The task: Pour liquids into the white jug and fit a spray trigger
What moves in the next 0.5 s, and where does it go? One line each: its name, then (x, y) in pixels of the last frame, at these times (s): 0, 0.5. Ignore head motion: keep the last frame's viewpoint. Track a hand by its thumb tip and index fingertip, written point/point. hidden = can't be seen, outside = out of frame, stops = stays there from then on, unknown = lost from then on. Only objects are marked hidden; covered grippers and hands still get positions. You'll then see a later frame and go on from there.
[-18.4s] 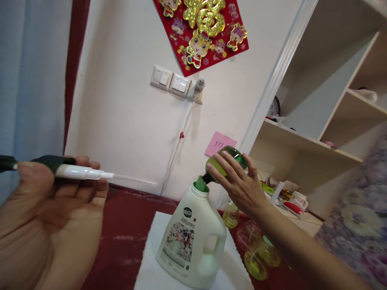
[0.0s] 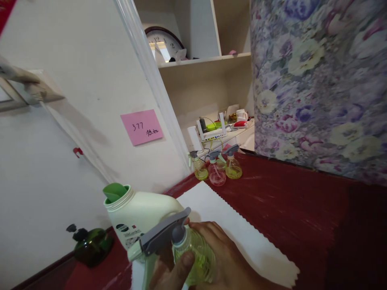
clear yellow spray bottle: (197, 258) (197, 272)
right hand: outside/(184, 226) outside/(179, 235)

